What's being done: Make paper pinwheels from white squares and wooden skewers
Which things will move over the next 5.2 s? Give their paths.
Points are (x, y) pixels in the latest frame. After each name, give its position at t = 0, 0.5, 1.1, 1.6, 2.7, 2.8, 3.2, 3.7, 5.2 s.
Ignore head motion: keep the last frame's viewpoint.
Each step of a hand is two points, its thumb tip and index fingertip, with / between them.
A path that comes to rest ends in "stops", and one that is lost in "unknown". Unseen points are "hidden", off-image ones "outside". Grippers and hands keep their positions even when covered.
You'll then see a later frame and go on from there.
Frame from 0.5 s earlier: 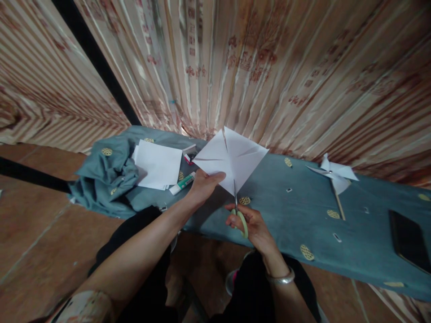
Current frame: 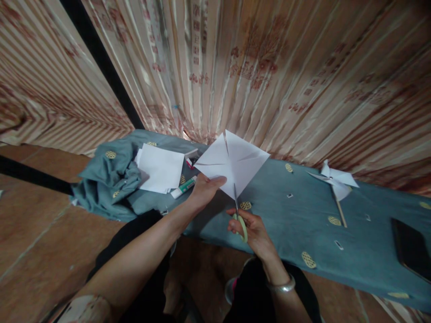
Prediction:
white paper square with diagonal cuts: (231, 161) (234, 166) (234, 167) (235, 170) (236, 173) (237, 174) (236, 175) (237, 175) hidden
green-handled scissors: (238, 216) (239, 216) (240, 216) (241, 216) (242, 217) (242, 217) (243, 217) (243, 217) (262, 226)
left hand: (228, 180)/(224, 182) (231, 182)/(227, 178) (232, 183)/(228, 177) (231, 186)/(227, 178) (232, 189)/(229, 182) stops
right hand: (227, 222)/(226, 215) (228, 219)/(226, 214) (228, 220)/(228, 214) (229, 219)/(228, 212) (230, 217)/(232, 210) (231, 217)/(233, 208) (230, 217)/(233, 208) (230, 217)/(233, 209) (256, 232)/(264, 220)

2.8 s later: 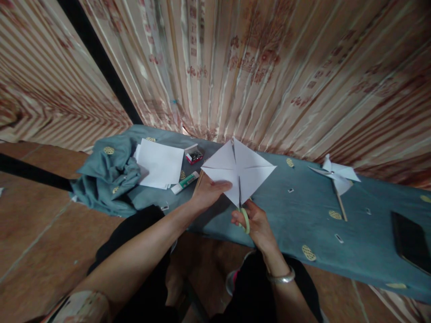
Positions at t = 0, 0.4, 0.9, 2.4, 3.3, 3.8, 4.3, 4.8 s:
white paper square with diagonal cuts: (237, 169) (237, 170) (237, 170) hidden (239, 193) stops
green-handled scissors: (242, 212) (243, 211) (243, 211) (263, 221) (279, 224) (288, 226) stops
right hand: (231, 212)/(233, 203) (231, 211)/(233, 203) (230, 212)/(233, 204) (256, 227)/(264, 215) (271, 213)/(268, 206) (253, 205)/(251, 193) (255, 202)/(255, 195) (257, 203)/(255, 194)

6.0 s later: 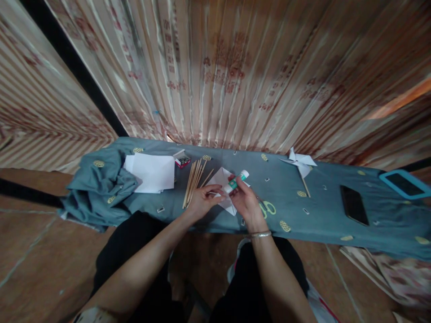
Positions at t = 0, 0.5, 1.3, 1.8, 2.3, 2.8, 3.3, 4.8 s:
green and white glue stick: (237, 180) (249, 181) (255, 183) (248, 185) (243, 181) (240, 180) (237, 179) (235, 182)
left hand: (224, 197)/(222, 187) (182, 183)/(188, 177) (203, 190)/(209, 185) (231, 213)/(235, 197) stops
right hand: (236, 177)/(235, 178) (248, 177)/(248, 178) (254, 179)/(254, 180) (250, 180)/(247, 183) (239, 180)/(239, 184) (233, 182)/(235, 184) (230, 182)/(234, 186) (229, 186)/(232, 188)

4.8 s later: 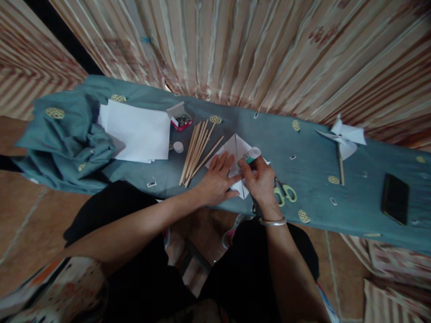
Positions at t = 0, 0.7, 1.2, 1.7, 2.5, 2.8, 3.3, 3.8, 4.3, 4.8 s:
green and white glue stick: (251, 157) (253, 158) (255, 157) (255, 154) (250, 157) (272, 157) (284, 159) (269, 159) (253, 161) (251, 162)
white glue stick cap: (178, 146) (178, 146) (178, 146) (178, 146) (178, 146) (178, 146) (185, 147) (194, 148) (222, 159) (223, 161)
right hand: (241, 161)/(244, 164) (244, 162)/(247, 165) (246, 161)/(249, 164) (245, 159)/(248, 162) (241, 161)/(245, 164) (261, 158)/(261, 159) (286, 154)/(283, 157) (268, 155)/(268, 158) (253, 158)/(250, 159) (250, 160)/(247, 159)

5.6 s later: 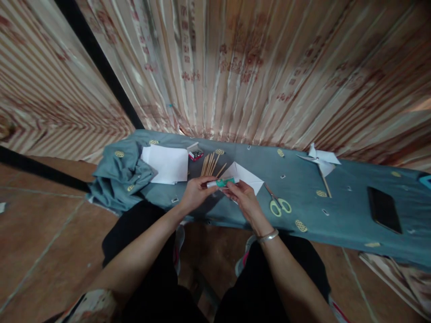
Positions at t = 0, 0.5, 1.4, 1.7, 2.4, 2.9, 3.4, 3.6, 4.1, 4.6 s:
green and white glue stick: (225, 182) (192, 173) (195, 175) stops
white glue stick cap: (211, 184) (203, 184) (190, 183) stops
left hand: (218, 187)/(217, 180) (189, 179)/(187, 174) (237, 199)/(237, 199) (235, 195)/(238, 196) stops
right hand: (228, 183)/(228, 182) (255, 186)/(253, 181) (255, 200)/(246, 192) (246, 197)/(245, 194) (243, 191)/(243, 190) (243, 191)/(242, 191) (243, 190)/(241, 189) (243, 190)/(240, 186) (243, 194)/(237, 185) (253, 186)/(249, 175)

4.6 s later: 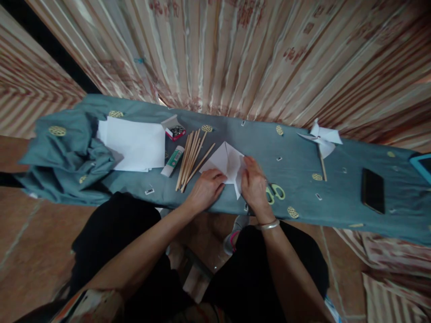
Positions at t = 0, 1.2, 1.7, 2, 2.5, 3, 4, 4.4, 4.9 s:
white paper square with diagonal cuts: (227, 164) (236, 173) (235, 171) (234, 170) (233, 172) (231, 169) stops
left hand: (222, 185)/(226, 182) (234, 197)/(234, 193) (232, 194)/(231, 193) (232, 192)/(230, 192) (224, 196)/(224, 194) (227, 199)/(233, 190) stops
right hand: (244, 171)/(240, 159) (255, 180)/(254, 176) (266, 180)/(259, 173) (260, 187)/(250, 178) (247, 192)/(243, 190) (237, 182)/(236, 183) (234, 178)/(232, 179) stops

